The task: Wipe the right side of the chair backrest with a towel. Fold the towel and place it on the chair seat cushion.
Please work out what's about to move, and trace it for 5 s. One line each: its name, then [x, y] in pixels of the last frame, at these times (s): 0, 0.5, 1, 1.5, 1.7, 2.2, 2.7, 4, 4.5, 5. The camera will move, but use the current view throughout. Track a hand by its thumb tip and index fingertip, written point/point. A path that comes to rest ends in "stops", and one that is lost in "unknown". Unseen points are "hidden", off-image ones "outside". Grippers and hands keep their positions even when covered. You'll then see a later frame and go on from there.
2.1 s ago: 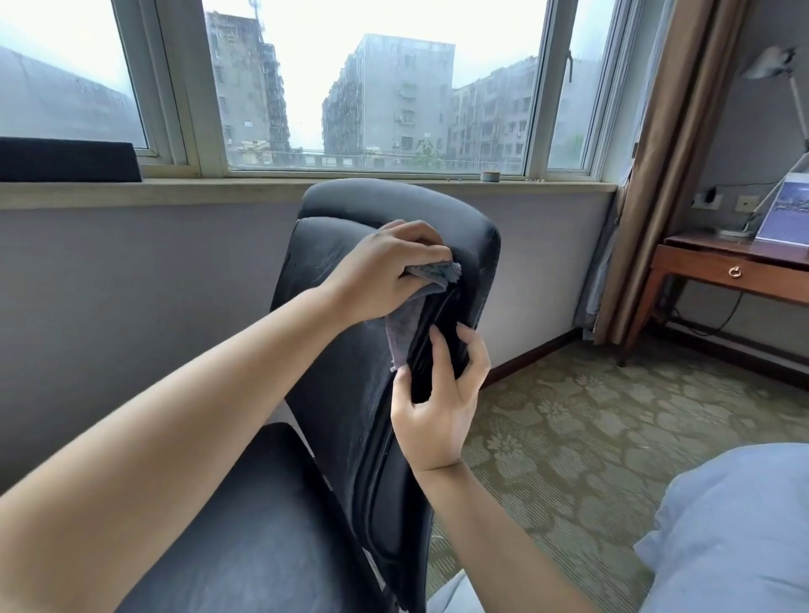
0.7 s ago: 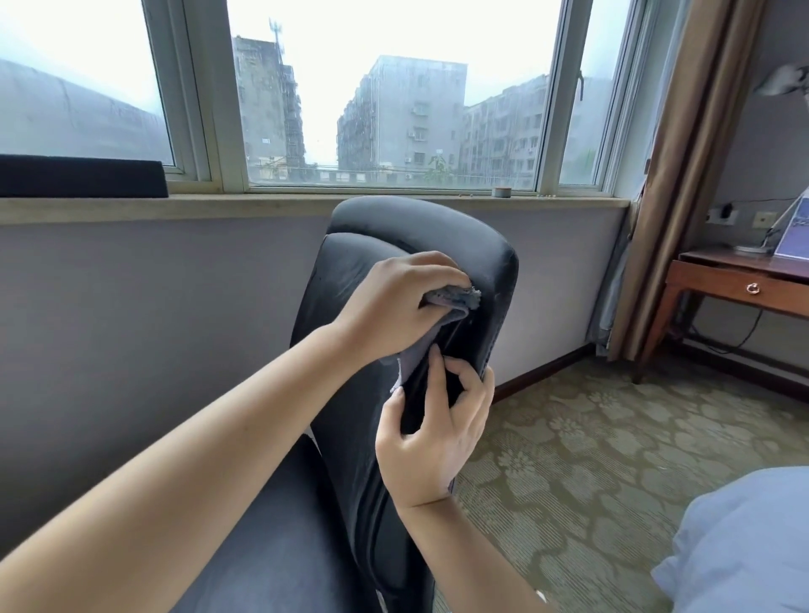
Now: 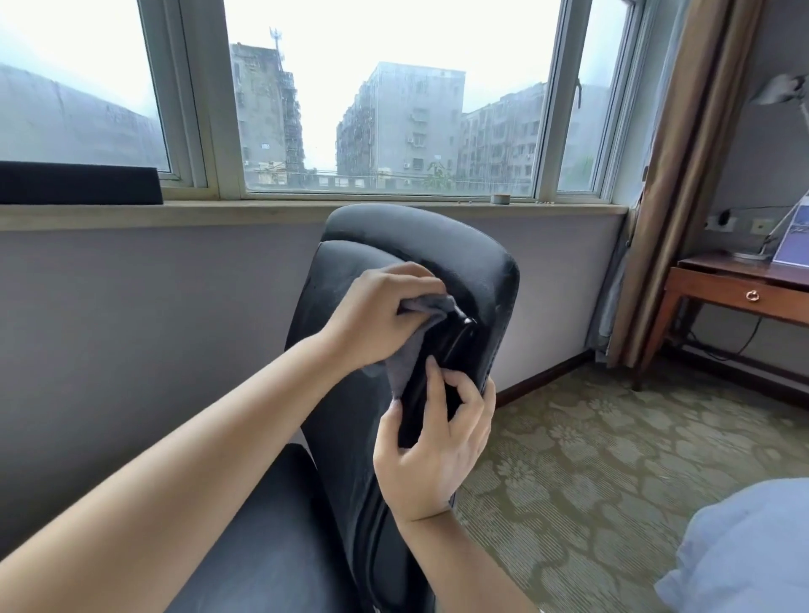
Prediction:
small blue-purple towel: [417, 331] [392, 290] [368, 442] [290, 516] [226, 580] outside outside outside [115, 611] outside
left hand: [435, 307]/[445, 297] [399, 255]/[409, 250] [367, 400]/[372, 385] [299, 491]/[305, 478] [227, 535]/[238, 523] [162, 606]/[172, 588] [167, 609]/[174, 594] outside outside/[12, 564] outside
right hand: [400, 398]/[433, 356] [399, 394]/[423, 358] [415, 388]/[432, 365] [316, 489]/[319, 458] [288, 525]/[277, 509] outside outside [249, 585]/[245, 581] [214, 517]/[205, 520] outside

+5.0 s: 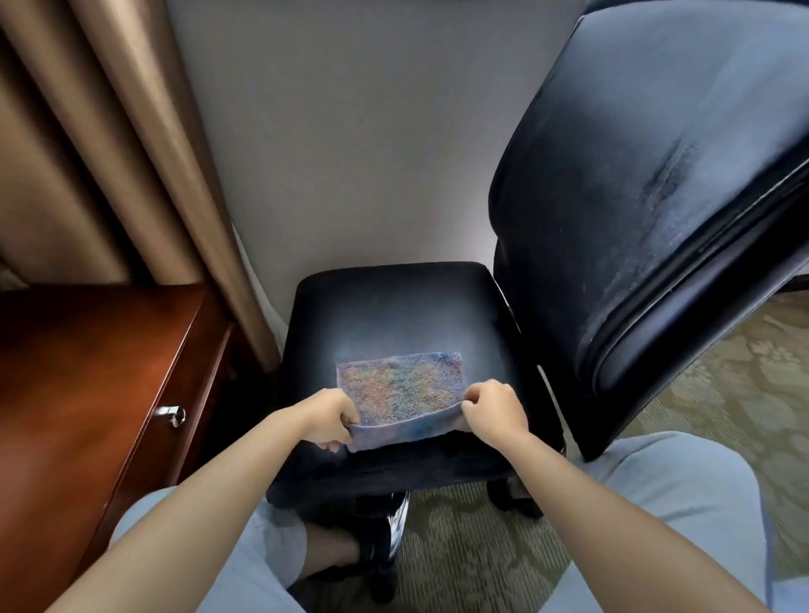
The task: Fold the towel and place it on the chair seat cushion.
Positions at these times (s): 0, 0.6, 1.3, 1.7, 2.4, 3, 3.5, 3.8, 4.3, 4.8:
small blue-purple towel: [402, 398] [406, 380] [403, 379] [407, 389] [419, 344] [408, 396] [388, 399] [404, 393] [431, 361] [476, 342]
left hand: [341, 438]/[342, 440] [359, 396]/[346, 394] [345, 387]/[336, 394] [354, 403]/[347, 401] [353, 357]/[360, 342] [356, 427]/[361, 410] [366, 400]/[362, 408] [397, 397]/[386, 389] [416, 353]/[416, 332] [441, 346]/[443, 315]
right hand: [472, 401]/[461, 406] [465, 394]/[481, 393] [471, 382]/[460, 390] [477, 375]/[472, 382] [492, 339]/[491, 331] [477, 369]/[473, 359] [412, 397]/[407, 381] [449, 391]/[446, 379] [466, 360]/[452, 368] [503, 347]/[510, 330]

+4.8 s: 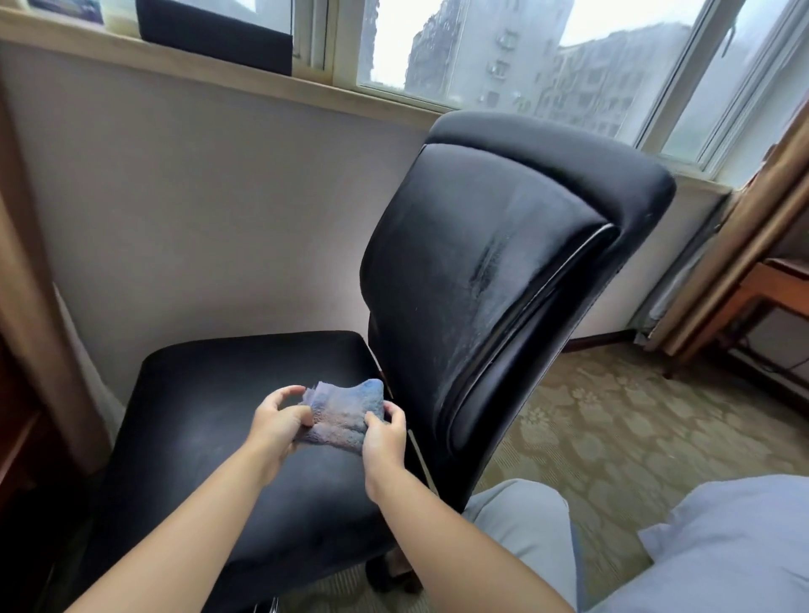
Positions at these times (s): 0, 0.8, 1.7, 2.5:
small blue-purple towel: [341, 416] [329, 450] [277, 431] [262, 410]
left hand: [305, 424]/[308, 390] [299, 468]/[312, 453] [259, 432]/[253, 421] [238, 419]/[215, 403]
right hand: [367, 419]/[374, 402] [357, 454]/[353, 417] [307, 419]/[305, 414] [292, 414]/[294, 402]

